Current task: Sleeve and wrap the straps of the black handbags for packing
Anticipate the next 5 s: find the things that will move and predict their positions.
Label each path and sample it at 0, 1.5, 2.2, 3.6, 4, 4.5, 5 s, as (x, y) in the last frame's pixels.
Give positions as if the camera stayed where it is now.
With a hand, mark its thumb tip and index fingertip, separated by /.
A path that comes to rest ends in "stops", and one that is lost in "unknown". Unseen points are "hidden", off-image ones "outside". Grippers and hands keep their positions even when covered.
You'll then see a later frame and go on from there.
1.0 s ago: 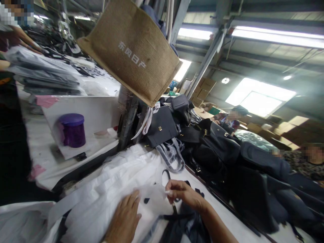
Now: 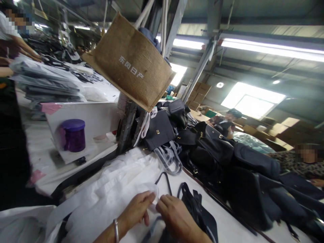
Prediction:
black backpack with long straps: (197, 221) (197, 221) (197, 221) (189, 230) (192, 231) (193, 237) (192, 240)
translucent white strap sleeve: (152, 208) (149, 217) (142, 227) (132, 221) (134, 223) (136, 227) (133, 234)
left hand: (156, 194)/(156, 206) (140, 228)/(144, 211) (145, 215)/(139, 223) (139, 208)/(138, 211) (141, 211)/(142, 210) (143, 216)/(140, 222) (143, 217)/(140, 225)
right hand: (159, 213)/(158, 214) (159, 194)/(161, 200) (146, 212)/(148, 218) (158, 200)/(157, 199) (159, 204)/(157, 205) (156, 210)/(156, 210) (161, 209)/(162, 210)

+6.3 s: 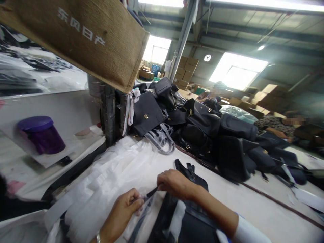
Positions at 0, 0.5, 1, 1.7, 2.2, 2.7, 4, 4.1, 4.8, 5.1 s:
black backpack with long straps: (184, 213) (186, 210) (187, 212) (200, 234) outside outside outside outside outside outside
translucent white strap sleeve: (138, 212) (150, 203) (151, 207) (157, 235) outside hidden hidden hidden outside outside
left hand: (146, 199)/(142, 205) (152, 199)/(152, 201) (156, 200)/(154, 203) (163, 219)/(164, 226) outside unknown
right hand: (160, 189)/(158, 188) (167, 190)/(163, 181) (167, 192)/(168, 193) (170, 210)/(170, 208) outside outside unknown

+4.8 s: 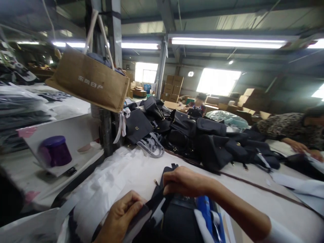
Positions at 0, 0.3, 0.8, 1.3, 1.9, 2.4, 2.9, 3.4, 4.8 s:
black backpack with long straps: (175, 213) (177, 212) (174, 201) (175, 201) (173, 204) (168, 208) (165, 197) (165, 197) (170, 203)
translucent white strap sleeve: (136, 225) (146, 211) (135, 209) (146, 205) (144, 206) (143, 214) (142, 206) (144, 203) (136, 204)
left hand: (143, 202)/(143, 209) (153, 190)/(152, 200) (145, 186)/(143, 195) (153, 184)/(152, 187) (143, 188)/(147, 187) (150, 208)/(148, 208) (143, 190)/(143, 200) (145, 193)/(145, 198) (145, 180)/(147, 186)
right hand: (165, 195)/(167, 191) (157, 200)/(157, 193) (166, 185)/(167, 185) (161, 187)/(163, 184) (155, 198)/(156, 196) (155, 204)/(154, 199) (151, 196)/(151, 200) (151, 191)/(152, 190) (149, 185)/(143, 178)

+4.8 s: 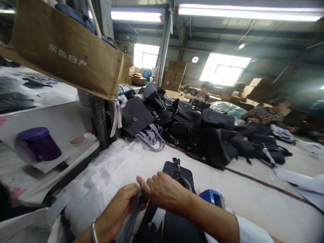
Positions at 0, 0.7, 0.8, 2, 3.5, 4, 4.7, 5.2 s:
black backpack with long straps: (175, 215) (177, 214) (177, 215) (180, 204) (181, 212) (184, 204) (182, 204) (182, 207)
translucent white strap sleeve: (133, 216) (137, 217) (136, 220) (142, 201) (148, 207) (153, 206) (155, 204) (151, 208)
left hand: (144, 186)/(146, 192) (151, 191)/(147, 197) (150, 192)/(146, 198) (152, 182)/(151, 189) (159, 184)/(157, 189) (168, 179)/(165, 183) (168, 179)/(168, 183) (170, 179)/(169, 184)
right hand: (149, 190)/(142, 182) (149, 192)/(149, 186) (149, 193)/(149, 187) (163, 190)/(156, 181) (168, 194)/(164, 186) (170, 186)/(170, 181) (180, 186)/(176, 184) (180, 191)/(175, 180)

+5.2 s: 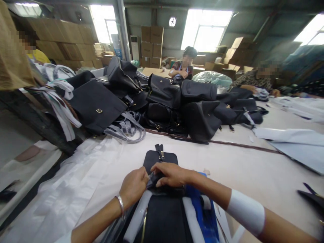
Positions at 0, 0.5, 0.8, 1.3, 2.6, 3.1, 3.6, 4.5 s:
black backpack with long straps: (162, 204) (163, 203) (163, 204) (163, 204) (160, 212) (162, 207) (159, 218) (161, 191)
translucent white strap sleeve: (122, 221) (124, 221) (123, 219) (126, 215) (120, 225) (118, 207) (139, 113) (173, 127)
left hand: (146, 176)/(146, 181) (152, 172)/(152, 177) (149, 173)/(150, 178) (148, 175)/(149, 177) (158, 173)/(156, 180) unknown
right hand: (159, 186)/(153, 175) (160, 180)/(157, 177) (159, 177)/(156, 176) (165, 181)/(162, 178) (150, 189)/(149, 187) (158, 169)/(157, 169) (158, 167)/(159, 169) (159, 157)/(165, 157)

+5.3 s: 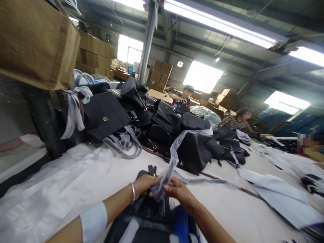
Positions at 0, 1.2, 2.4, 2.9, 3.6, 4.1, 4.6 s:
black backpack with long straps: (146, 219) (136, 214) (144, 214) (148, 216) (143, 217) stops
left hand: (161, 176)/(158, 187) (144, 166)/(147, 173) (145, 165)/(145, 165) (148, 170)/(150, 170) (139, 163)/(141, 166) (143, 161)/(147, 167) (146, 157)/(151, 160)
right hand: (165, 187)/(163, 181) (145, 187)/(139, 200) (151, 178)/(149, 186) (147, 175)/(145, 181) (144, 183)/(144, 193) (144, 177)/(143, 184) (143, 167)/(140, 171)

